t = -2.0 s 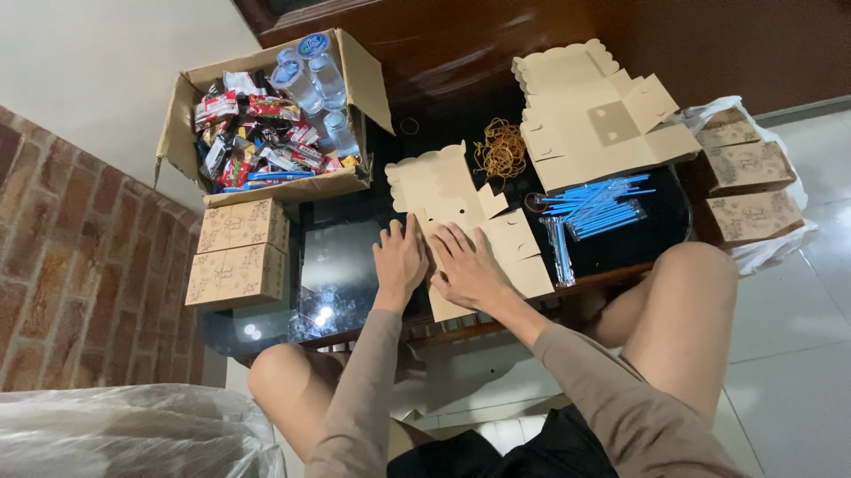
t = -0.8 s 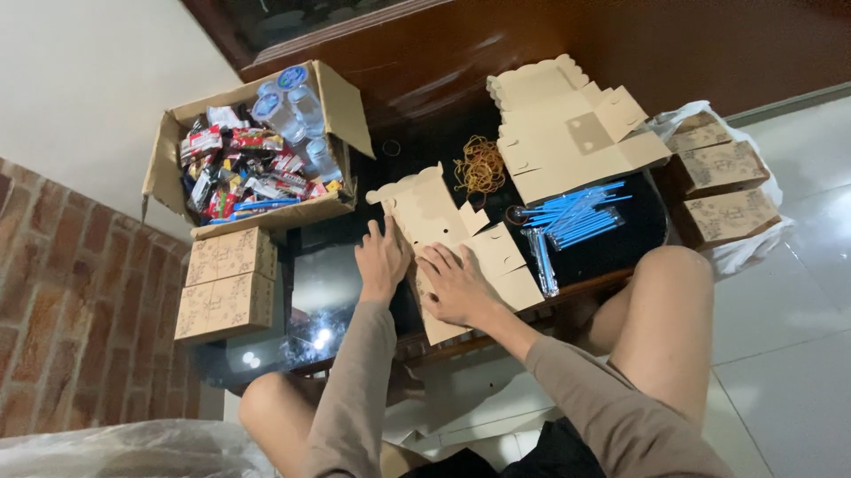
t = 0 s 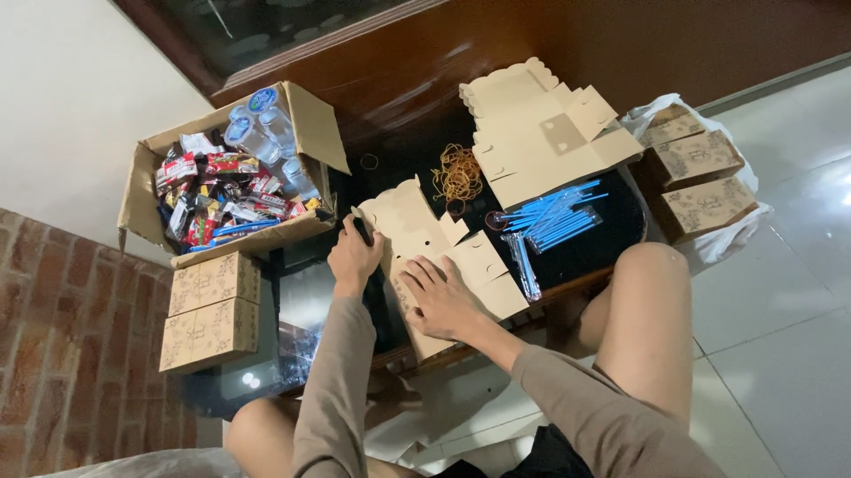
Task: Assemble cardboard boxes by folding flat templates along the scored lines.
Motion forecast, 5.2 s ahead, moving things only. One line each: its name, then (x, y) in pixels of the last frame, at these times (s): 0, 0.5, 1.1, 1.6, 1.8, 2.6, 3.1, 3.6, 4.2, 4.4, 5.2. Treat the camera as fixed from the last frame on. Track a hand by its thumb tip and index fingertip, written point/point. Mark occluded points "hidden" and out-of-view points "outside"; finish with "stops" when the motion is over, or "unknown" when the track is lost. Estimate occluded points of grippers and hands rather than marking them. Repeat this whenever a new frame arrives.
left hand: (375, 235)/(352, 219) (376, 229)/(361, 207) (407, 315)/(393, 295) (490, 382)/(490, 366) (481, 371)/(473, 325) (434, 329)/(401, 302) (416, 354)/(423, 311) (441, 352)/(419, 313) (409, 320)/(416, 312) (405, 319)/(410, 316) (374, 324)/(381, 322)
right hand: (413, 313)/(401, 276) (418, 309)/(403, 271) (419, 303)/(406, 270) (423, 267)/(413, 249) (430, 269)/(413, 250) (430, 294)/(414, 275) (425, 298)/(431, 290) (448, 348)/(440, 314) (447, 313)/(447, 307) (447, 310)/(450, 308) (451, 307)/(458, 302)

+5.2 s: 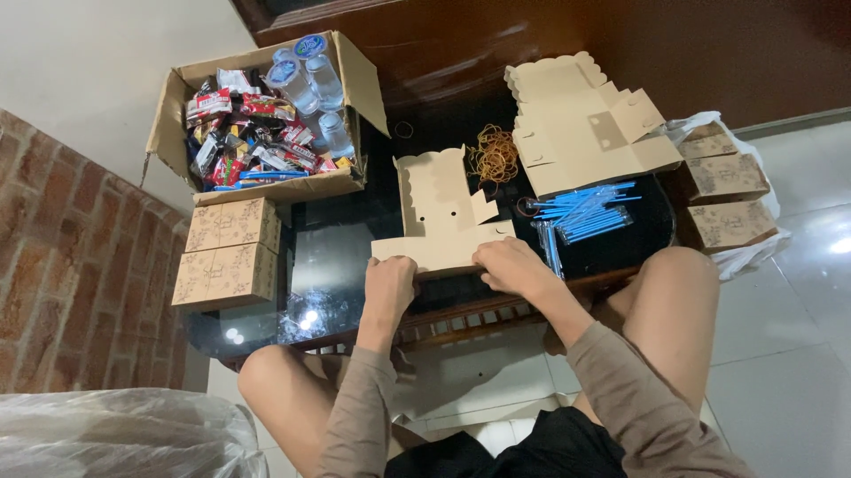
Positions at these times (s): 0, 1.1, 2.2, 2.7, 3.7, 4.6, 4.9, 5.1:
brown cardboard box template: (440, 228) (431, 226) (424, 235) stops
left hand: (403, 282)/(410, 282) (390, 287)/(392, 272) (448, 278)/(458, 270) (460, 275)/(469, 250) (461, 264)/(468, 247) (462, 262)/(464, 249) (462, 264)/(468, 247) (461, 265)/(465, 242)
right hand: (482, 277)/(491, 272) (493, 269)/(504, 268) (493, 257)/(487, 250) (487, 257)/(486, 238) (486, 242)/(487, 245) (472, 252)/(479, 232) (466, 255)/(478, 233) (464, 256)/(476, 233)

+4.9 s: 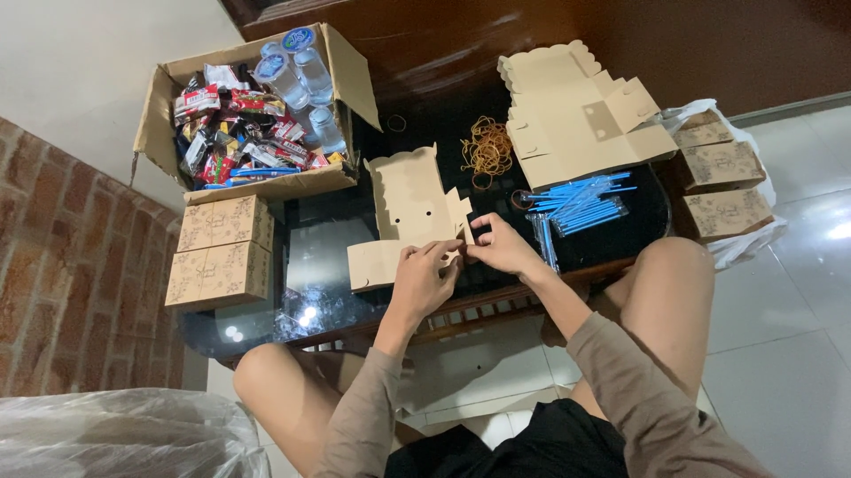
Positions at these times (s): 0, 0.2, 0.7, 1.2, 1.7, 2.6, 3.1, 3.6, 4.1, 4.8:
left hand: (456, 262)/(462, 245) (455, 262)/(459, 239) (455, 256)/(458, 246) (457, 263)/(457, 244) (457, 261)/(455, 253) (450, 257)/(455, 254) (449, 257)/(452, 256) (443, 257)/(449, 256) (451, 257)/(451, 258) (451, 257)/(453, 239)

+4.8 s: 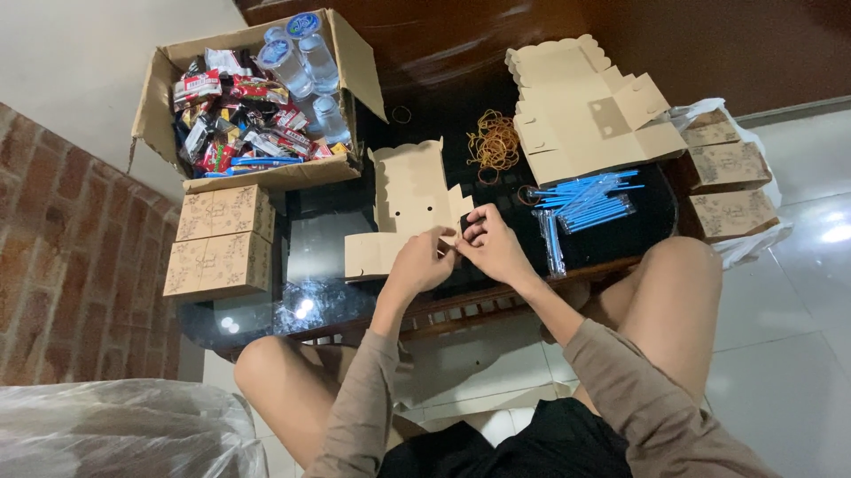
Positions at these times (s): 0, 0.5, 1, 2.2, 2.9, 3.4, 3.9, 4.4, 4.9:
brown cardboard box template: (416, 223) (416, 225) (414, 224) (437, 217) stops
left hand: (452, 252)/(454, 234) (451, 280)/(441, 268) (435, 274)/(440, 271) (408, 280)/(422, 270) (392, 270)/(401, 247) (415, 235)/(421, 241) (386, 237)/(378, 248) (398, 237)/(386, 228) (425, 253)/(423, 256)
right hand: (458, 246)/(470, 223) (466, 263)/(449, 251) (470, 275)/(456, 258) (447, 282)/(447, 252) (427, 260)/(439, 269) (427, 257)/(437, 270) (427, 258)/(429, 261) (429, 253)/(432, 264) (426, 256)/(427, 258)

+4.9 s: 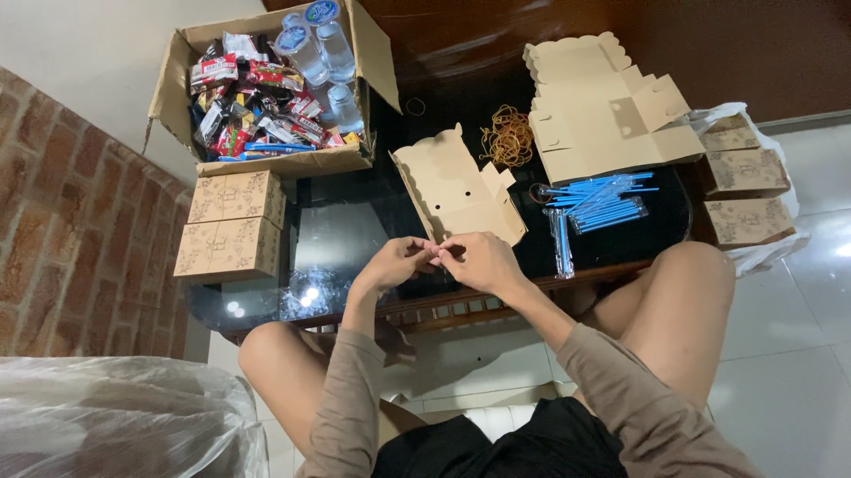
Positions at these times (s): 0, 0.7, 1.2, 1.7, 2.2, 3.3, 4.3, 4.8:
left hand: (438, 250)/(436, 252) (431, 249)/(439, 268) (437, 255)/(439, 266) (426, 260)/(432, 265) (437, 253)/(447, 261) (434, 247)/(434, 265) (430, 244)/(417, 223) (431, 246)/(416, 228)
right hand: (440, 253)/(440, 255) (446, 251)/(447, 257) (448, 249)/(446, 252) (446, 251)/(443, 251) (445, 254)/(445, 257) (444, 262)/(458, 280) (509, 212)/(521, 189) (512, 224)/(528, 203)

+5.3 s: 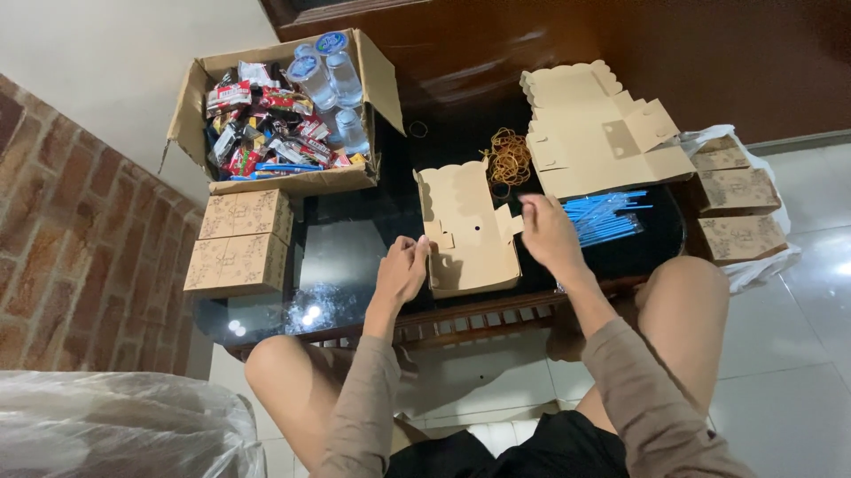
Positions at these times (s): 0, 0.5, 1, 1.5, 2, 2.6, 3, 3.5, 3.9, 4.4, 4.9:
brown cardboard box template: (464, 235) (463, 240) (468, 252) (468, 251) (463, 247) stops
left hand: (426, 238)/(433, 263) (423, 242)/(428, 274) (426, 245)/(429, 248) (422, 245)/(433, 261) (440, 264)/(429, 271) (434, 268)/(433, 258) (433, 267)/(431, 257) (430, 270)/(429, 272) (432, 271)/(433, 263) (437, 262)/(432, 256) (436, 258)/(437, 236)
right hand: (526, 206)/(520, 201) (454, 262)/(440, 250) (457, 286)/(446, 269) (455, 285)/(451, 273) (470, 258)/(454, 250) (520, 249)/(498, 231) (516, 252)/(496, 248) (510, 250)/(497, 238) (512, 245)/(489, 222) (515, 237)/(496, 239) (497, 228)/(481, 219)

